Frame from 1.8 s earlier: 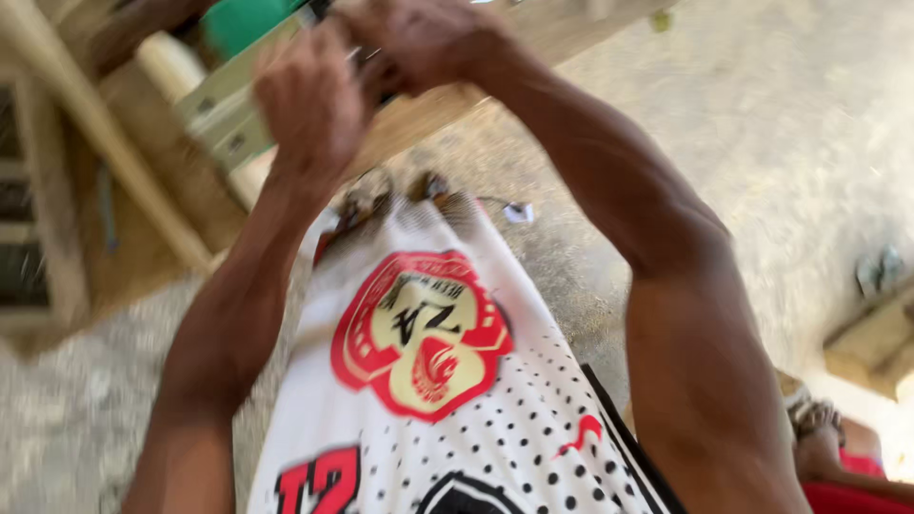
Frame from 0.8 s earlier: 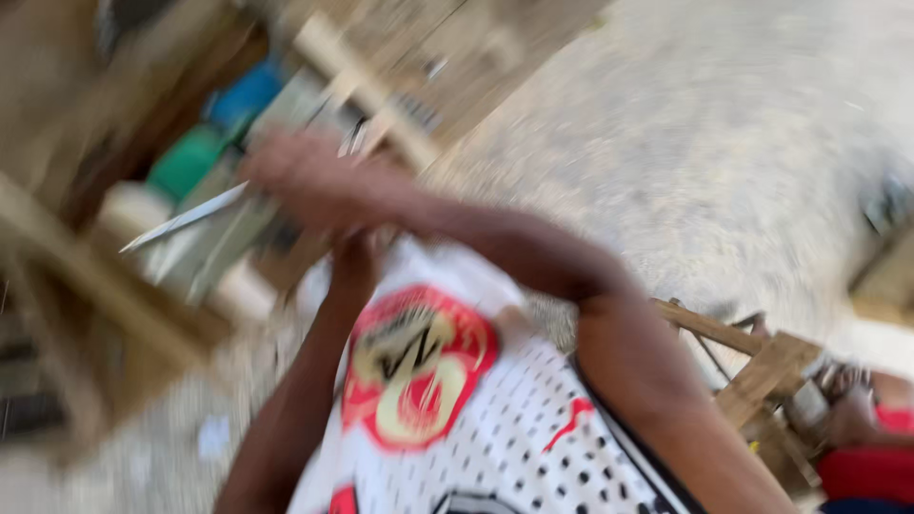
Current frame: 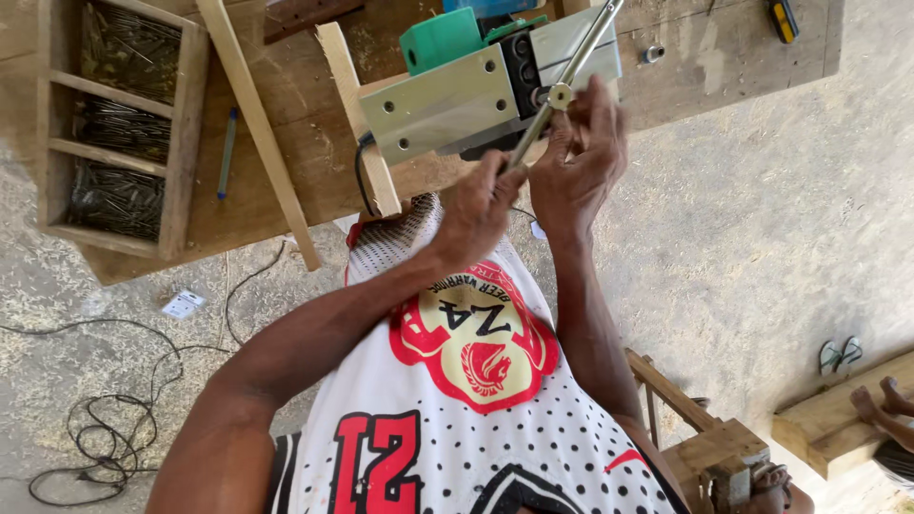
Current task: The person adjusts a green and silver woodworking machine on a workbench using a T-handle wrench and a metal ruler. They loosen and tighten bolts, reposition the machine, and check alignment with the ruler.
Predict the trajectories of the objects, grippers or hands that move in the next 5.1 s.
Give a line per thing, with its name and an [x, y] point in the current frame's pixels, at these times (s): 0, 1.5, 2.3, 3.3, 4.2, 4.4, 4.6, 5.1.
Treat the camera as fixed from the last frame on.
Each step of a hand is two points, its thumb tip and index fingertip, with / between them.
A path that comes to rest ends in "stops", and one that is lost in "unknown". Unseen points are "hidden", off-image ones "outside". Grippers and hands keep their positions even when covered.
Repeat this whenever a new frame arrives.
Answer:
silver T-handle socket wrench: [560, 96] [553, 66] [526, 33] [544, 60] [514, 53] [507, 52] [506, 44] [503, 60]
green and silver electric planer: [486, 89] [457, 99] [451, 100] hidden [475, 101] [450, 112] [442, 104] [442, 104]
left hand: [521, 173]/[521, 180] [512, 157]/[515, 123] [516, 119]/[517, 82] unknown
right hand: [561, 110]/[581, 73] [519, 49]/[531, 51] [515, 44]/[524, 38] [527, 63]/[530, 13] unknown

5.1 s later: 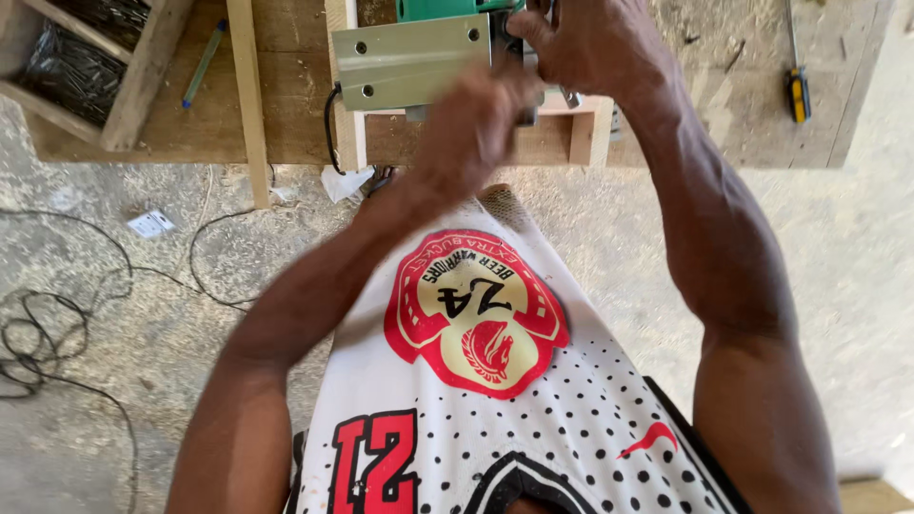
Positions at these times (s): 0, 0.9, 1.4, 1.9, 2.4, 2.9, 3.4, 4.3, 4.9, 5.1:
silver T-handle socket wrench: [540, 29] outside [545, 16] [581, 31] [601, 37] [620, 24] [639, 37] [657, 51] [671, 49] [671, 49]
green and silver electric planer: [457, 60] [457, 60] [490, 43] [499, 66] [514, 81] [514, 101] [517, 113] [513, 116] [517, 127] [539, 114]
left hand: [529, 95]/[538, 92] [539, 85]/[549, 108] [550, 144]/[552, 136] [525, 69]/[532, 54] [554, 59]/[565, 19] [550, 82]/[551, 56] [538, 94]/[548, 85] [532, 91]/[545, 81] [539, 101]/[548, 88] [553, 98]/[563, 84]
right hand: [519, 21]/[527, 17] [536, 8]/outside [549, 25]/[521, 12] [566, 27]/[556, 29] [556, 45]/[562, 35] [549, 92]/[555, 87] unknown

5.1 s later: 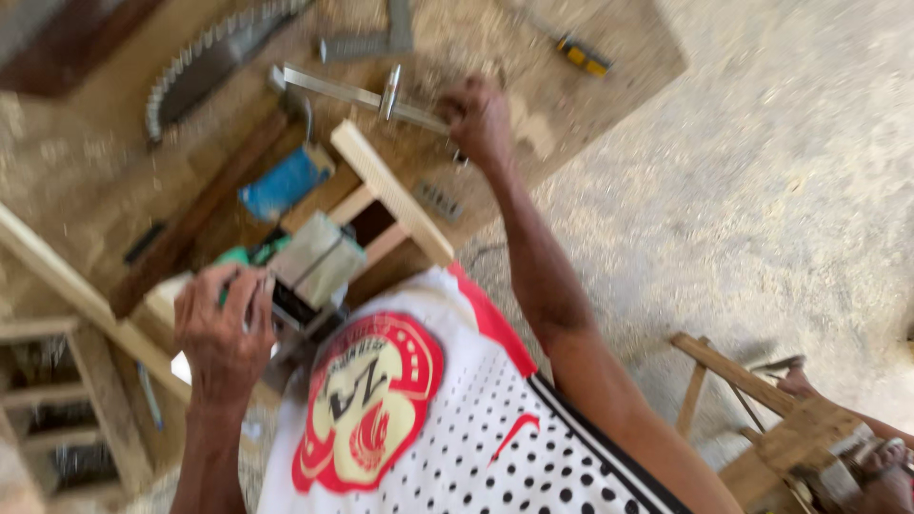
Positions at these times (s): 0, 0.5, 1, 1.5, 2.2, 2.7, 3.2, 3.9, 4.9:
green and silver electric planer: [286, 286] [287, 307] [303, 313] [297, 233] [285, 208] [280, 193] [291, 166] [293, 178] [288, 190]
left hand: [268, 283]/[261, 272] [267, 296]/[256, 283] [283, 295]/[275, 281] [289, 201]/[285, 194] [265, 181]/[262, 164] [255, 177]/[251, 158] [257, 180]/[251, 163] [270, 178]/[259, 169] [265, 175]/[256, 166]
right hand: [442, 105]/[440, 99] [462, 117]/[462, 106] [446, 163]/[443, 153] [323, 236]/[321, 229] [307, 213]/[324, 210] [302, 215]/[310, 207] [301, 252]/[297, 226] [321, 240]/[301, 224] [325, 227]/[299, 214]

